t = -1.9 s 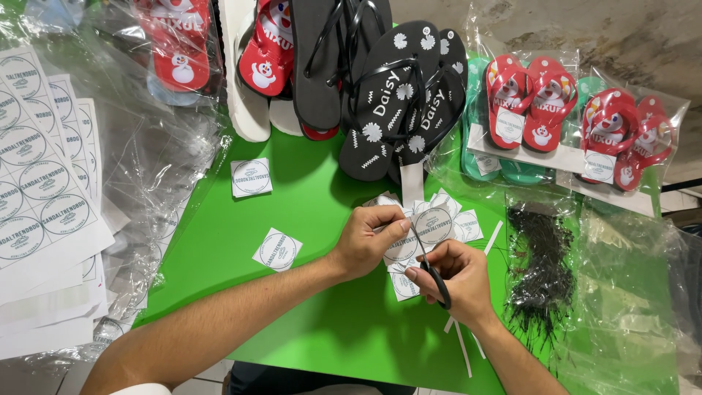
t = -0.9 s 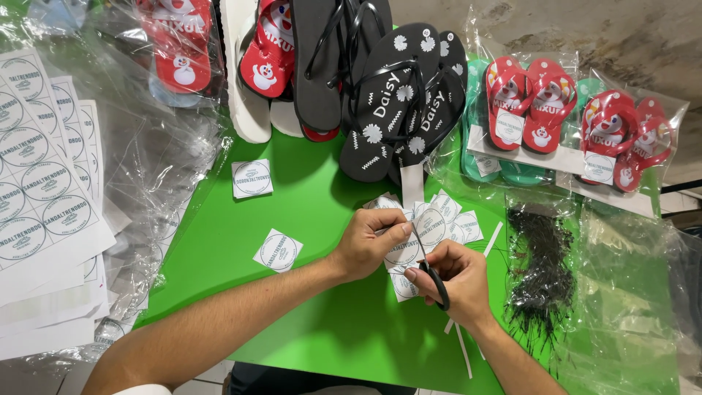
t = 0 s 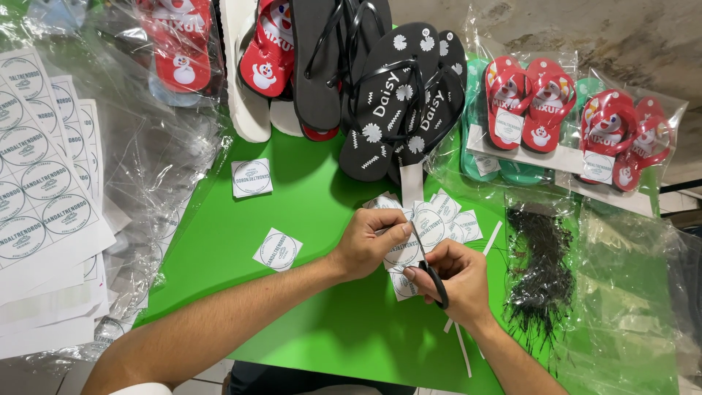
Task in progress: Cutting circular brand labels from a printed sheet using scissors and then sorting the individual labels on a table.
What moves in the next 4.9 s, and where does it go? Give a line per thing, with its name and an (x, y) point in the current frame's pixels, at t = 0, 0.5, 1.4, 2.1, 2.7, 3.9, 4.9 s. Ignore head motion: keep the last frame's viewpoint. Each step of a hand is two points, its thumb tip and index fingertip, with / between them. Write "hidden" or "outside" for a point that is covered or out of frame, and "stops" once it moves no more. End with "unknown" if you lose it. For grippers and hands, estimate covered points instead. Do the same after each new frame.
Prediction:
black-handled scissors: (428, 267) (429, 259) (497, 239) (557, 257) (556, 270) (536, 265) (548, 251)
stack of cut brand labels: (400, 246) (403, 239) (401, 235) (401, 229) (398, 234) (400, 239) (407, 206)
left hand: (409, 227)/(393, 245) (406, 218)/(400, 238) (408, 234)/(407, 231) (408, 240)/(405, 236) (406, 240)/(401, 237) (402, 240)/(403, 237) (411, 205)/(409, 200)
right hand: (406, 272)/(428, 268) (407, 264)/(423, 257) (470, 240)/(498, 237) (555, 258)/(545, 263) (520, 279)/(545, 267) (511, 260)/(538, 255) (413, 233)/(424, 211)

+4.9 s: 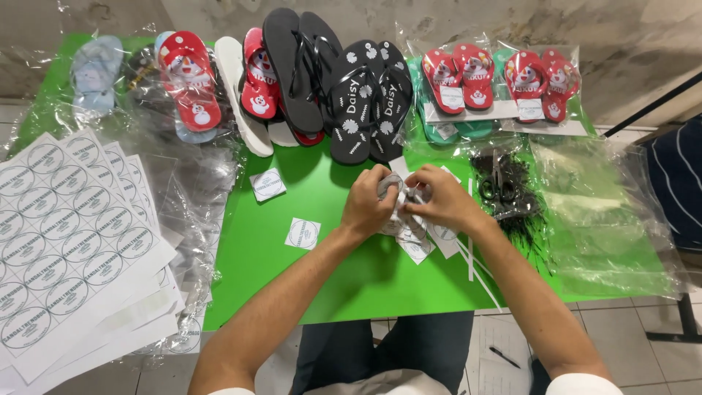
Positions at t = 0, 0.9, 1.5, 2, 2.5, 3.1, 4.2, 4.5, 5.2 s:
stack of cut brand labels: (389, 189) (384, 188) (383, 196) (375, 196) (381, 194) (377, 197) (385, 202) (394, 196) (384, 215)
square brand label: hidden hidden hidden (407, 200) (395, 188) (410, 183) (402, 194) hidden hidden
left hand: (392, 187)/(390, 184) (388, 190)/(386, 184) (384, 197)/(393, 193) (379, 201)/(385, 188) (378, 205)/(387, 179) (377, 193)/(386, 188) (390, 204)/(400, 191) (385, 193)/(407, 187) (392, 200)/(403, 194)
right hand: (402, 211)/(407, 190) (396, 234)/(403, 207) (393, 239)/(402, 206) (411, 205)/(414, 197) (408, 197)/(397, 200) (416, 186)/(413, 185) (405, 201)/(401, 202) (387, 215)/(384, 209) (383, 220)/(379, 209)

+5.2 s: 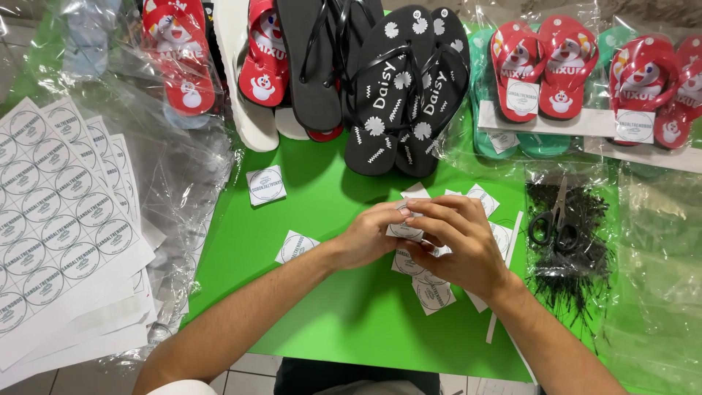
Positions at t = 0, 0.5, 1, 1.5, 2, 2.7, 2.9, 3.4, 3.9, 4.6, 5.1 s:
stack of cut brand labels: (406, 227) (387, 204) (388, 202) (393, 198) (417, 211) (415, 215) (414, 219) (387, 198) (380, 194) (393, 206) (413, 226)
square brand label: hidden (457, 210) (460, 213) (450, 200) (420, 208) hidden hidden hidden hidden hidden hidden
square brand label: hidden hidden hidden hidden hidden hidden hidden hidden (439, 237) (445, 227) (415, 225)
left hand: (418, 210)/(432, 203) (386, 186)/(421, 191) (379, 172)/(423, 185) (392, 182)/(421, 184) (412, 187)/(446, 200) (418, 198)/(442, 212) (420, 199)/(439, 207) (367, 167)/(414, 194) (352, 163)/(407, 189) (370, 178)/(419, 199) (400, 196)/(441, 220)
right hand: (404, 233)/(403, 222) (483, 186)/(475, 182) (458, 209)/(459, 199) (466, 191)/(467, 191) (429, 207)/(441, 207) (414, 227)/(421, 222) (411, 230)/(420, 221) (444, 212)/(439, 208) (414, 254)/(430, 233) (436, 234)/(441, 222) (420, 227)/(425, 231)

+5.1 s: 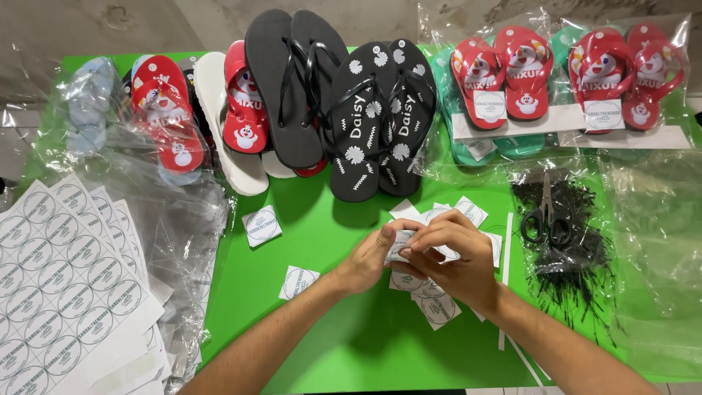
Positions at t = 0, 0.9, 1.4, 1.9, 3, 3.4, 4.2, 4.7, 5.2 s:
stack of cut brand labels: (400, 246) (401, 245) (399, 243) (362, 219) (384, 229) (395, 242) (399, 249) (402, 246) (373, 225)
square brand label: hidden hidden hidden (411, 236) (398, 237) (397, 240) hidden hidden hidden
left hand: (383, 219)/(428, 235) (385, 221)/(429, 229) (391, 221)/(428, 225) (338, 196)/(390, 210) (362, 228)/(410, 216) (380, 251)/(420, 222) (380, 231)/(428, 234) (396, 232)/(434, 244) (348, 203)/(401, 219)
right hand: (407, 245)/(411, 249) (400, 256)/(394, 242) (397, 254)/(394, 241) (401, 244)/(408, 219) (415, 231)/(427, 225) (405, 233)/(430, 232) (399, 257)/(399, 250) (396, 260)/(405, 250) (418, 249)/(413, 247)

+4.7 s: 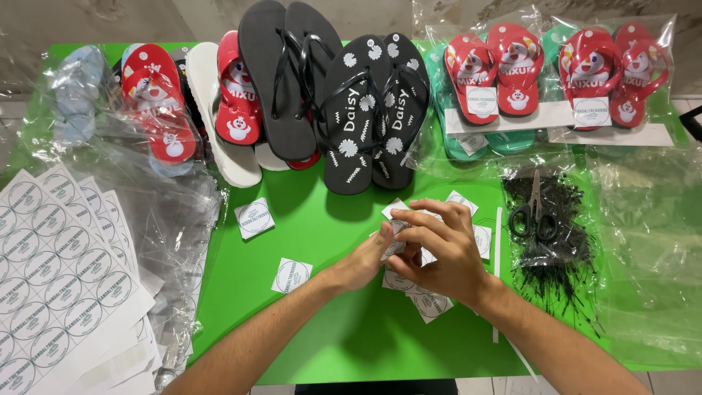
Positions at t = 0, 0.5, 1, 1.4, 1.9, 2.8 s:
stack of cut brand labels: (394, 238) (366, 217) (361, 215) (360, 213) (392, 240) (390, 243)
square brand label: hidden (401, 271) (408, 268) (412, 261) (394, 238) hidden
left hand: (388, 224)/(425, 237) (341, 195)/(393, 211) (339, 192)/(384, 209) (340, 192)/(383, 209) (393, 223)/(415, 246) (385, 220)/(421, 235)
right hand: (388, 251)/(397, 241) (409, 240)/(405, 238) (390, 275)/(393, 267) (389, 268)/(390, 266) (403, 242)/(412, 249) (383, 257)/(387, 242)

